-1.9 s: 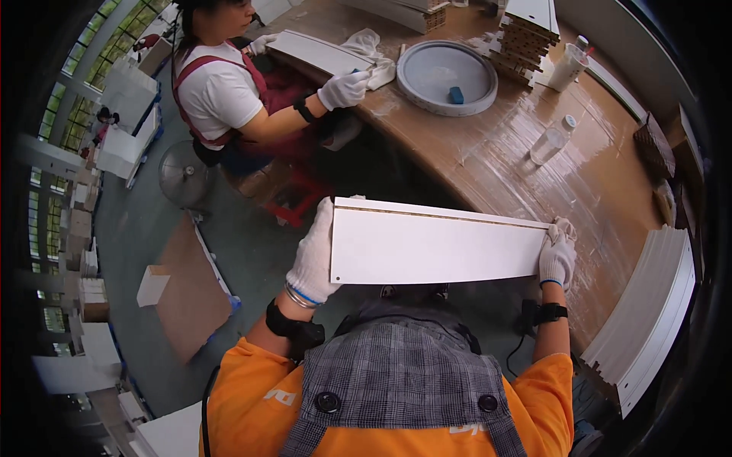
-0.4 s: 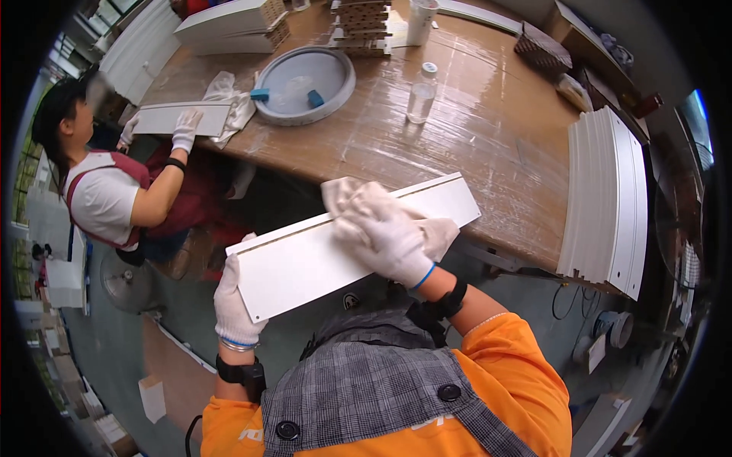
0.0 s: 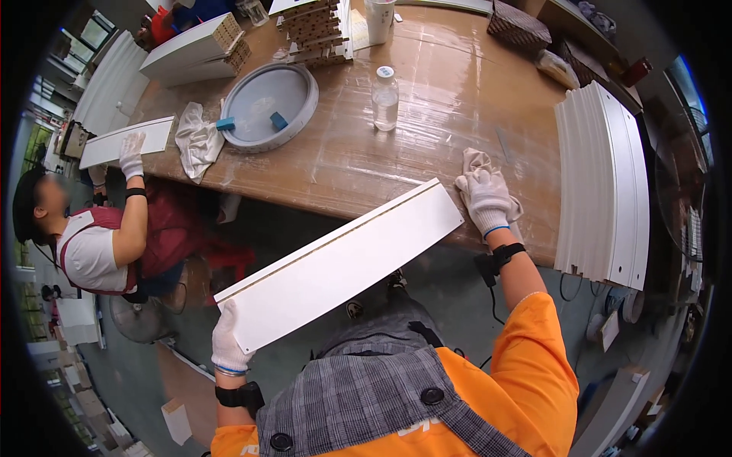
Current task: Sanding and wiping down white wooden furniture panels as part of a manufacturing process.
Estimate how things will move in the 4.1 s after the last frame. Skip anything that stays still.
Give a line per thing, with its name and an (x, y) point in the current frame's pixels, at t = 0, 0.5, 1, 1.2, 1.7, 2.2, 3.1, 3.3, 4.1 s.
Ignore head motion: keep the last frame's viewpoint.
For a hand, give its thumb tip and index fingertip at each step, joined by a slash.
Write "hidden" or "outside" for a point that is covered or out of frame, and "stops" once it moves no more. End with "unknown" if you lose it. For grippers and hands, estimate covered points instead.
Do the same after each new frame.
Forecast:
long white grooved wooden panel: (347, 263) (340, 267) (320, 261) (319, 261) (307, 278) (322, 280) (335, 267) (337, 266) (322, 274)
off-white wiping cloth: (483, 177) (517, 173) (529, 169) (536, 175) stops
left hand: (225, 303)/(245, 291) (212, 312)/(234, 298) (200, 327)/(220, 309) (205, 328)/(224, 312) (233, 330)/(254, 323) (255, 336)/(271, 325) (268, 326)/(281, 311) (266, 328)/(282, 314) (247, 340)/(263, 327)
right hand: (463, 192)/(466, 180) (518, 160)/(526, 142) (535, 137)/(545, 129) (504, 143)/(509, 139) (485, 122)/(487, 121) (478, 117)/(479, 110) (420, 171)/(423, 168) (416, 170)/(420, 167) (399, 165)/(400, 150)

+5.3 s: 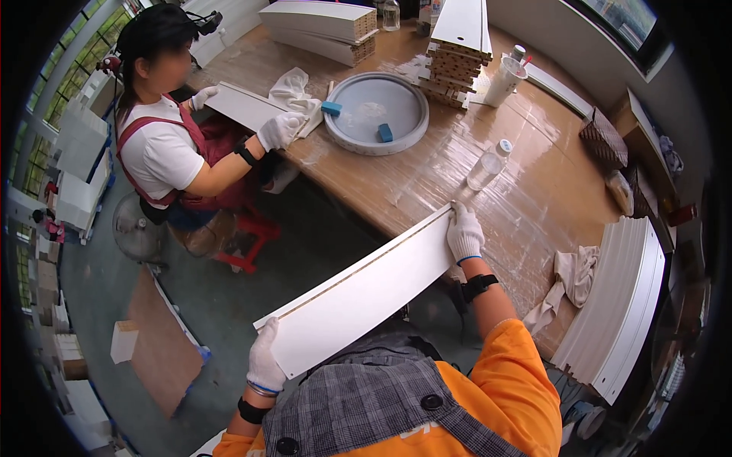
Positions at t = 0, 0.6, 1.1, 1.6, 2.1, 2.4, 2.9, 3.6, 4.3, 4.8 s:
long white grooved wooden panel: (364, 292) (366, 295) (360, 293) (358, 295) (344, 305) (335, 304) (330, 290) (362, 274) (387, 296) (376, 299)
thin metal scraper blade: (453, 206) (411, 226) hidden hidden hidden hidden (294, 280) (465, 223) (513, 259) (387, 253)
left hand: (268, 320)/(290, 315) (283, 325)/(302, 321) (290, 331)/(305, 317) (304, 347)/(310, 330) (288, 345)/(297, 312) (242, 305)/(292, 305) (221, 290)/(274, 279) (251, 297)/(276, 290) (277, 318)/(242, 275) (249, 291)/(287, 286)
right hand: (450, 215)/(449, 204) (413, 241)/(413, 226) (352, 287)/(348, 266) (307, 324)/(295, 302) (290, 319)/(282, 296) (282, 332)/(265, 318) (308, 296)/(297, 277) (468, 235)/(469, 223) (511, 266)/(515, 261) (395, 274)/(396, 264)

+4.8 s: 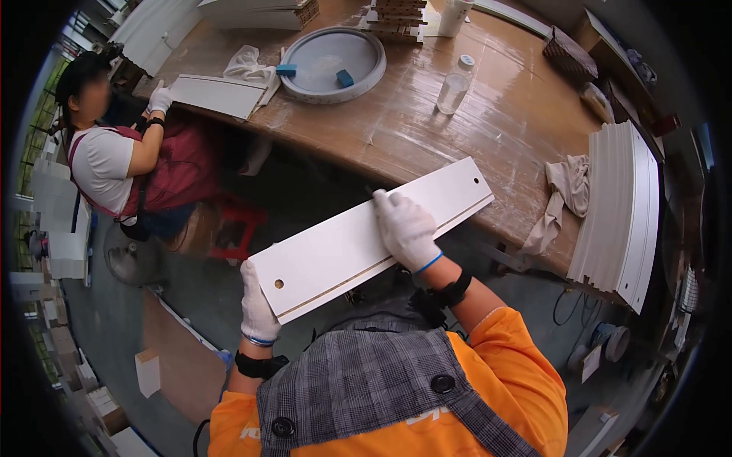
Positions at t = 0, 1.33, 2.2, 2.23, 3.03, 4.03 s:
long white grooved wooden panel: (372, 239) (363, 239) (339, 220) (334, 219) (327, 224) (325, 230)
thin metal scraper blade: (372, 191) (332, 243) (482, 175) (477, 171) (423, 158) (402, 173)
left hand: (239, 263)/(277, 248) (242, 260)/(288, 242) (226, 273)/(245, 260) (225, 275)/(244, 262) (231, 292)/(247, 281) (234, 292)/(249, 282)
right hand: (386, 210)/(384, 200) (342, 269)/(328, 249) (485, 184)/(483, 180) (480, 181)/(479, 174) (434, 169)/(427, 151) (414, 190)/(400, 173)

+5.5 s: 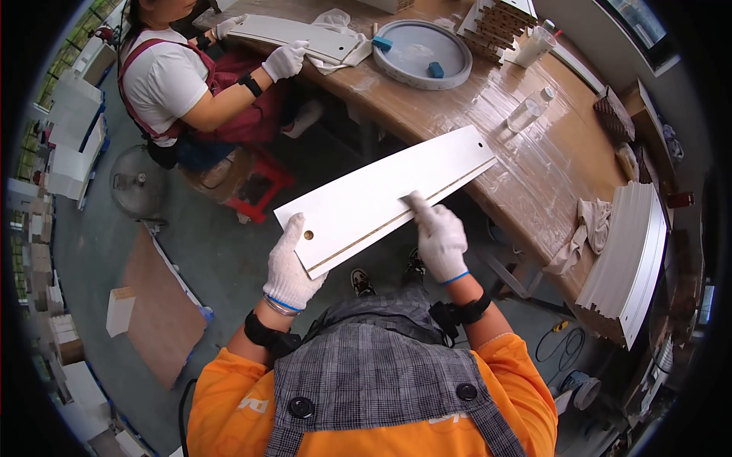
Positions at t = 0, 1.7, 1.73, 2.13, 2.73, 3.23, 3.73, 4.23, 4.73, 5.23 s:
long white grooved wooden panel: (389, 197) (375, 189) (375, 189) (379, 187) (390, 188) (379, 168) (353, 191) (368, 198) (374, 194) (373, 193)
thin metal scraper blade: (408, 201) (316, 271) (324, 267) (318, 230) (519, 198) (535, 179) stops
blue sanding sponge: (435, 70) (435, 70) (435, 70) (435, 70) (435, 70) (435, 70) (435, 70) (436, 68) (465, 88) (470, 115)
left hand: (294, 216)/(315, 210) (259, 204)/(312, 186) (258, 204)/(311, 186) (261, 199)/(313, 186) (291, 217)/(303, 220) (268, 211)/(281, 208) (264, 255)/(275, 256) (301, 255)/(300, 263) (312, 253)/(308, 260) (306, 251)/(309, 259)
right hand: (420, 225)/(407, 199) (339, 276)/(322, 245) (344, 271)/(330, 243) (340, 236)/(321, 246) (527, 191)/(523, 191) (396, 173)/(390, 138) (465, 95)/(467, 90) (432, 75)/(442, 69) (470, 98)/(463, 88) (480, 118)/(471, 111)

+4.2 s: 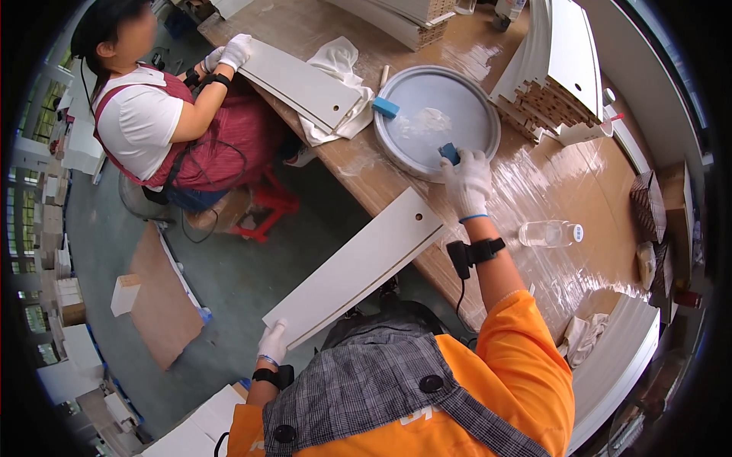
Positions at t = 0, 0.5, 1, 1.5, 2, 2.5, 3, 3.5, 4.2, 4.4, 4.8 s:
blue sanding sponge: (448, 153) (474, 203) (474, 227) (469, 225) (458, 221) (454, 219) (460, 222) stops
right hand: (442, 161)/(459, 149) (477, 216)/(474, 193) (485, 231)/(480, 213) (477, 224)/(470, 214) (466, 215)/(462, 206) (457, 215)/(464, 202) (460, 226)/(467, 206) (456, 233)/(460, 211) stops

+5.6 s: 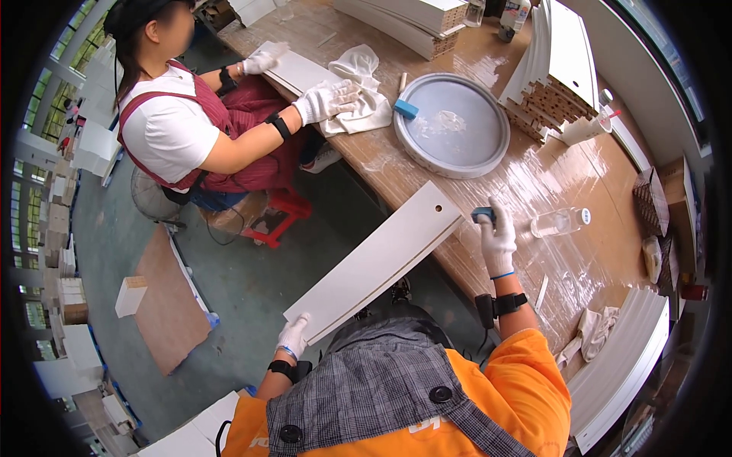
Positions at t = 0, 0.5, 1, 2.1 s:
blue sanding sponge: (483, 214) (489, 217) (480, 219) (498, 245)
right hand: (486, 217)/(492, 200) (503, 214)/(491, 207) (480, 226)/(483, 207) (503, 236)/(499, 234)

